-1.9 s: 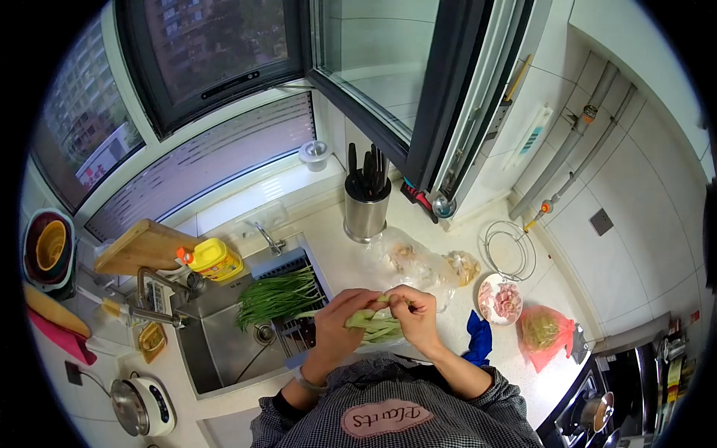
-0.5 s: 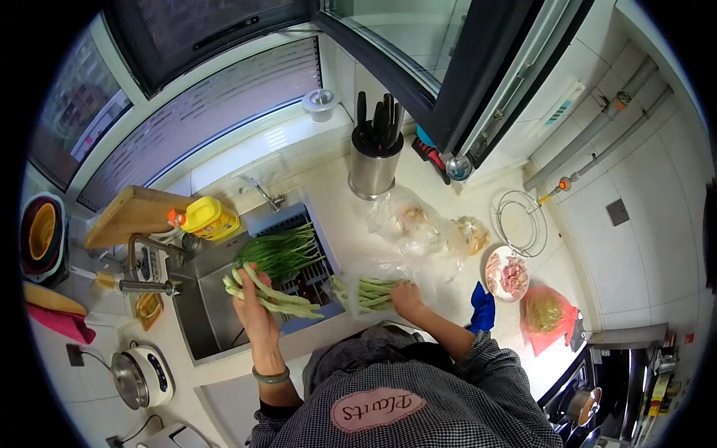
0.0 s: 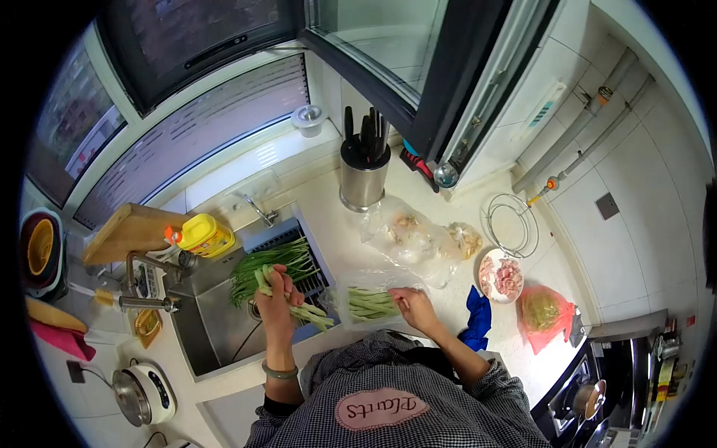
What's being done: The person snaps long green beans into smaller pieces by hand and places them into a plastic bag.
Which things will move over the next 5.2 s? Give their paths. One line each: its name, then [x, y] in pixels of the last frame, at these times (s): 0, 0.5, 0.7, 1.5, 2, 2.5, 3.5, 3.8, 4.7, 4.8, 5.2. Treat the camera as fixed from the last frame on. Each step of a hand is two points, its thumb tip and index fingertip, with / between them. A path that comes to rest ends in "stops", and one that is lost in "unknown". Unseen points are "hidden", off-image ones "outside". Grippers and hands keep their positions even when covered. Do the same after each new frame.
bunch of pale green beans: [291, 302] [285, 308] [290, 307] [359, 314] [356, 314] [311, 293] [290, 293] [367, 308] [372, 314] [370, 312] [321, 298]
left hand: [269, 271]/[283, 271] [271, 279]/[279, 284] [292, 282]/[293, 282] [374, 306]/[378, 290] [371, 309]/[380, 291] [313, 269]/[312, 261] [296, 264]/[276, 252] [378, 312]/[381, 294] [377, 313]/[383, 301] [377, 309]/[383, 298] [333, 283]/[330, 281]
right hand: [397, 300]/[392, 293] [375, 306]/[371, 300] [389, 307]/[384, 299] [401, 303]/[398, 288] [393, 298]/[387, 286] [391, 293]/[378, 292] [400, 303]/[401, 294] [392, 312]/[396, 301] [391, 308]/[392, 308] [389, 302]/[386, 305] [400, 299]/[391, 303]

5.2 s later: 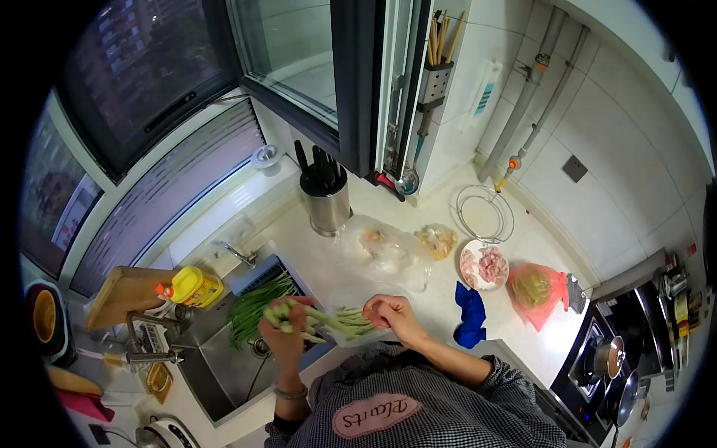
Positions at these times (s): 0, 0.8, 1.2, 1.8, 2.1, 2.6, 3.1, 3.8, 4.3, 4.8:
bunch of pale green beans: [298, 320] [274, 342] [297, 331] [369, 314] [391, 309] [468, 322] [493, 390] [525, 429] [563, 431] [572, 423]
left hand: [305, 304]/[303, 303] [274, 322]/[265, 326] [307, 312]/[297, 314] [391, 310]/[387, 296] [415, 307]/[413, 292] [479, 324]/[485, 314] [496, 396]/[506, 391] [527, 434]/[532, 428] [561, 440]/[565, 434] [578, 418]/[580, 415]
right hand: [375, 308]/[367, 314] [368, 322]/[367, 318] [372, 327]/[372, 321] [397, 305]/[402, 290] [417, 313]/[414, 296] [486, 332]/[492, 321] [493, 408]/[503, 405] [522, 438]/[527, 440] [564, 444]/[560, 441] [562, 440]/[558, 438]

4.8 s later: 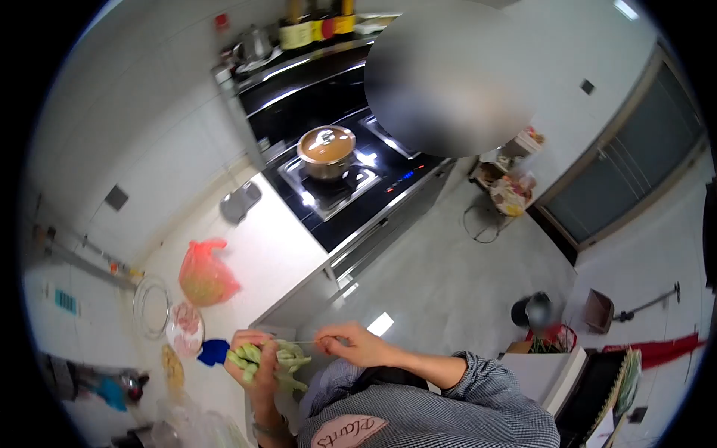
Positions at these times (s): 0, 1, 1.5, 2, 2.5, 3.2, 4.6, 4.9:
bunch of pale green beans: [267, 362] outside outside outside outside outside outside outside
left hand: [268, 343]/[262, 343] outside outside outside outside outside unknown
right hand: [324, 341]/[319, 346] [242, 429]/[254, 433] outside outside outside outside [160, 436]/[162, 439] [168, 438]/[170, 438]

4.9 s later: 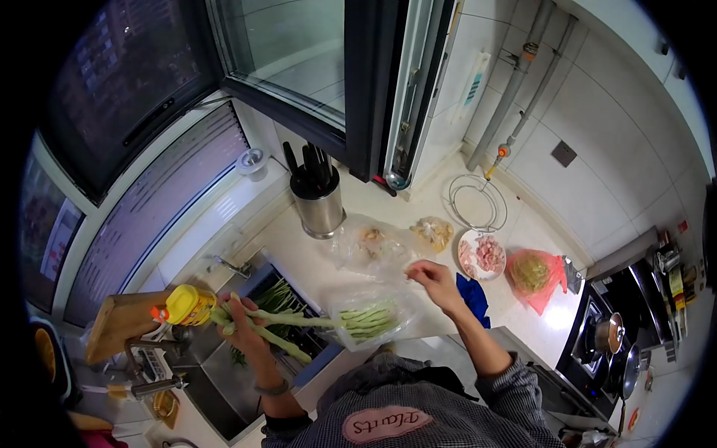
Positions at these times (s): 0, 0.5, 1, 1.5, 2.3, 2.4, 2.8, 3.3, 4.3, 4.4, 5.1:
bunch of pale green beans: [262, 325] [261, 334] [273, 339] [345, 336] [376, 360] [376, 356] [377, 346] [346, 342] [354, 347] [374, 353] [372, 343]
left hand: [229, 301]/[230, 294] [230, 310]/[227, 304] [268, 313]/[261, 312] [352, 313]/[353, 305] [378, 337]/[376, 329] [380, 337]/[378, 325] [381, 327]/[376, 319] [349, 307]/[345, 302] [359, 326]/[355, 314] [375, 332]/[373, 319] [383, 329]/[381, 321]
right hand: [411, 273]/[407, 273] [370, 322]/[360, 322] [371, 327]/[369, 319] [396, 354]/[394, 340] [398, 337]/[393, 327] [395, 333]/[391, 321] [387, 315]/[378, 313] [390, 318]/[378, 310] [404, 337]/[402, 325] [402, 338]/[400, 325] [392, 324]/[385, 319]

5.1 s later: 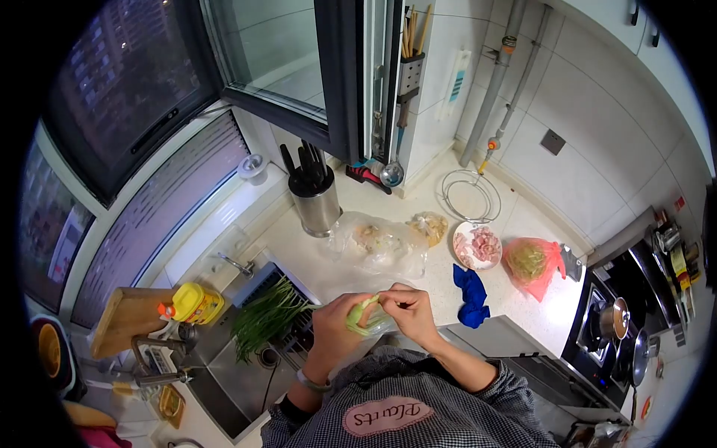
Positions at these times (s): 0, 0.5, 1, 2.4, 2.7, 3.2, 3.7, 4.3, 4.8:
bunch of pale green beans: [358, 314] [289, 323] [286, 355] [260, 386] stops
single long pale green bean: hidden hidden hidden [382, 306] [388, 316] [385, 319] [381, 318] [331, 311] [305, 299]
left hand: [372, 306]/[370, 297] [292, 295]/[291, 288] [308, 348]/[302, 338] [375, 316]/[379, 297] [390, 326]/[397, 299] [389, 330]/[392, 306] [384, 326]/[387, 310] [300, 291]/[311, 274] [246, 284]/[252, 260]
right hand: [383, 303]/[375, 298] [382, 278]/[375, 282] [381, 251]/[376, 246] [407, 309]/[405, 293] [409, 320]/[404, 303] [409, 326]/[402, 311] [404, 319]/[393, 314] [398, 323]/[391, 333] [395, 321]/[391, 324]

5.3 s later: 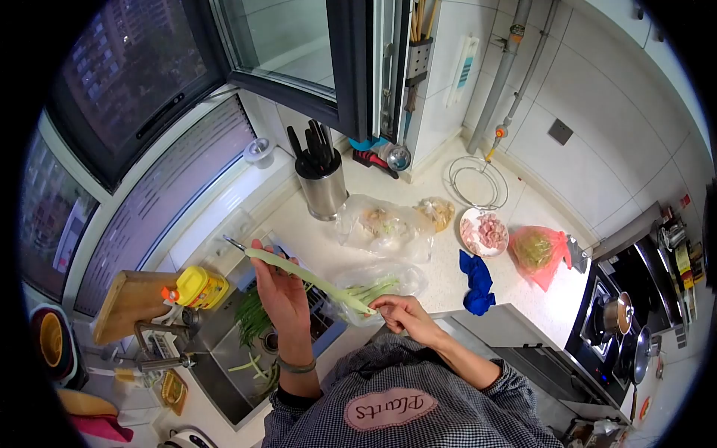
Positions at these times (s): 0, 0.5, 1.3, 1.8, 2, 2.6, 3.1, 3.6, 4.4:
single long pale green bean: [310, 278] [332, 294] [321, 308] [326, 311] [330, 313] [369, 294] [336, 289] [278, 300] hidden
left hand: [252, 264]/[258, 240] [360, 294]/[346, 263] [377, 308]/[379, 298] [379, 298]/[378, 288] [376, 293]/[375, 282] [365, 280]/[364, 272] [300, 256]/[304, 245] [233, 276]/[236, 264] [257, 355]/[249, 348]
right hand: [383, 309]/[369, 310] [390, 310]/[385, 296] [399, 309]/[397, 297] [391, 295]/[387, 287] [386, 291]/[379, 284] [379, 280]/[369, 276] [387, 303]/[376, 301] [418, 259]/[410, 258] [378, 289]/[369, 287]

